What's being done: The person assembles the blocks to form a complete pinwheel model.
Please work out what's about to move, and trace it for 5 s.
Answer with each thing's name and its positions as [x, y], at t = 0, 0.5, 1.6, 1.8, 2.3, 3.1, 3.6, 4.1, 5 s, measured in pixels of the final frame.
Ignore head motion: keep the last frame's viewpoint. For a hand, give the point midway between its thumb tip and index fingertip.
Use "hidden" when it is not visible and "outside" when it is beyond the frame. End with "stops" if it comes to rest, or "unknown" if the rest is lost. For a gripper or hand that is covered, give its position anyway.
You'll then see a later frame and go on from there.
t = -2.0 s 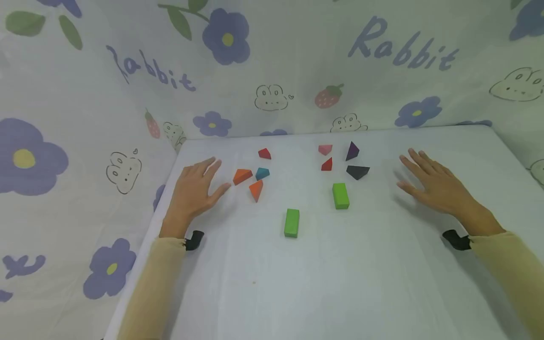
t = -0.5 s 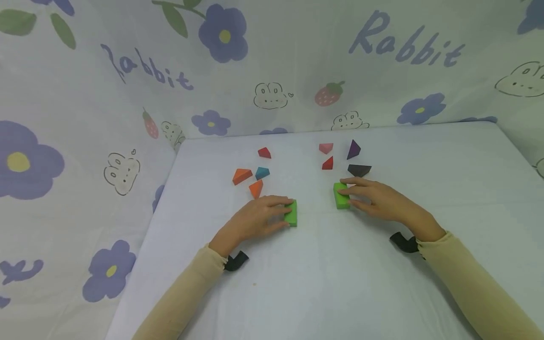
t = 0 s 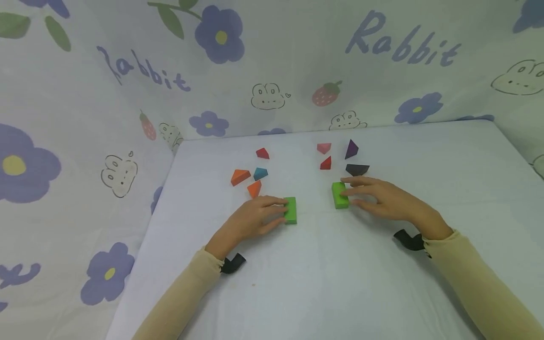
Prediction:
green rectangular block: [340, 195] [327, 190] [299, 181] [297, 182] [294, 184] stops
right hand: [345, 201] [332, 200] [306, 190] [305, 191] [302, 195] [302, 196] [303, 197] [325, 172] [321, 175]

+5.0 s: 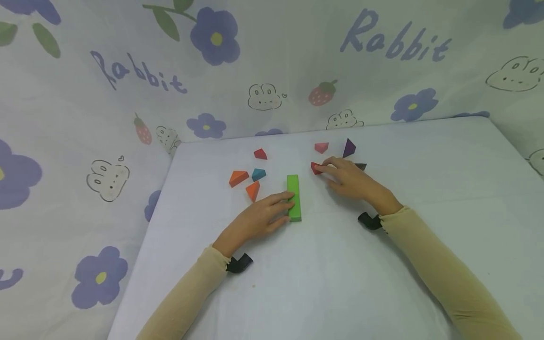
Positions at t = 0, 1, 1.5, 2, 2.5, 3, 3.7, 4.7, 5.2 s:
small red wedge block: [316, 168] [300, 169] [292, 170] stops
right hand: [319, 174] [304, 175] [295, 177] [293, 179] [293, 180] [293, 181] [293, 180] [314, 177] [355, 171]

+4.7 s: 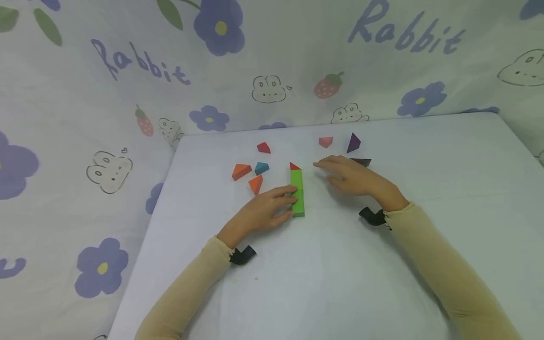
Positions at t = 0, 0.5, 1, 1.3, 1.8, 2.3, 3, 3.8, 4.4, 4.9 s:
dark gray triangular block: [363, 162] [357, 164] [332, 162] [330, 162] [325, 162] [310, 162] [301, 163] stops
right hand: [318, 172] [360, 166] [337, 169] [334, 168] [331, 171] [316, 170] [303, 171] [304, 173] [303, 174] [316, 156]

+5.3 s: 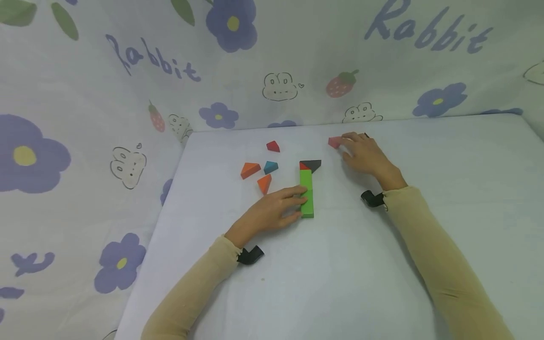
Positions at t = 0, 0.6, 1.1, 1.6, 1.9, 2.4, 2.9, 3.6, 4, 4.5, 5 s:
small pink wedge block: [334, 143] [330, 145] [315, 153] [312, 155] [311, 155] [310, 155] [309, 156] stops
right hand: [338, 146] [334, 148] [318, 156] [314, 160] [313, 160] [313, 160] [310, 163] [310, 164] [310, 164] [310, 164] [331, 147]

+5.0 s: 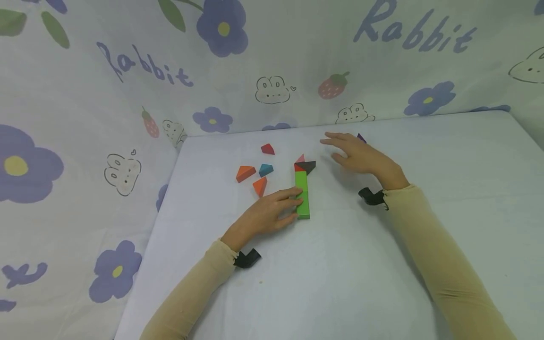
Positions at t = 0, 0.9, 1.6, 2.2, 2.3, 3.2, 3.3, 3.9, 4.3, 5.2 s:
purple triangular block: [360, 137] [359, 144] [358, 143] [357, 142] [355, 142] [324, 144] [322, 144] [300, 147] [297, 150] [297, 153]
right hand: [324, 148] [364, 146] [355, 139] [354, 138] [351, 138] [319, 140] [317, 140] [294, 144] [290, 149] [289, 154]

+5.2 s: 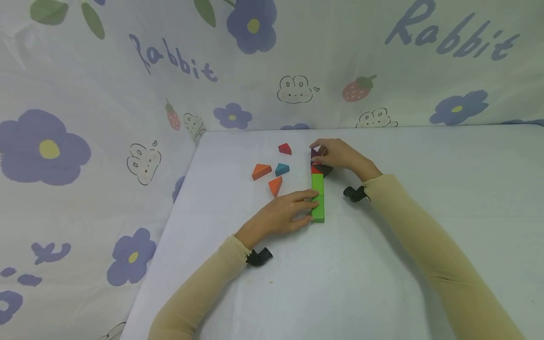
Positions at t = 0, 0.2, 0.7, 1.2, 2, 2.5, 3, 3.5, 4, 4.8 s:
small red wedge block: [285, 149] [285, 149] [285, 149] [285, 149] [287, 149] [296, 153] [301, 155] [306, 158] [309, 160] hidden
left hand: [311, 213] [311, 213] [311, 213] [294, 178] [281, 153] [289, 158] unknown
right hand: [307, 156] [308, 156] [309, 155] [319, 166] [311, 193] [310, 195] [310, 202] stops

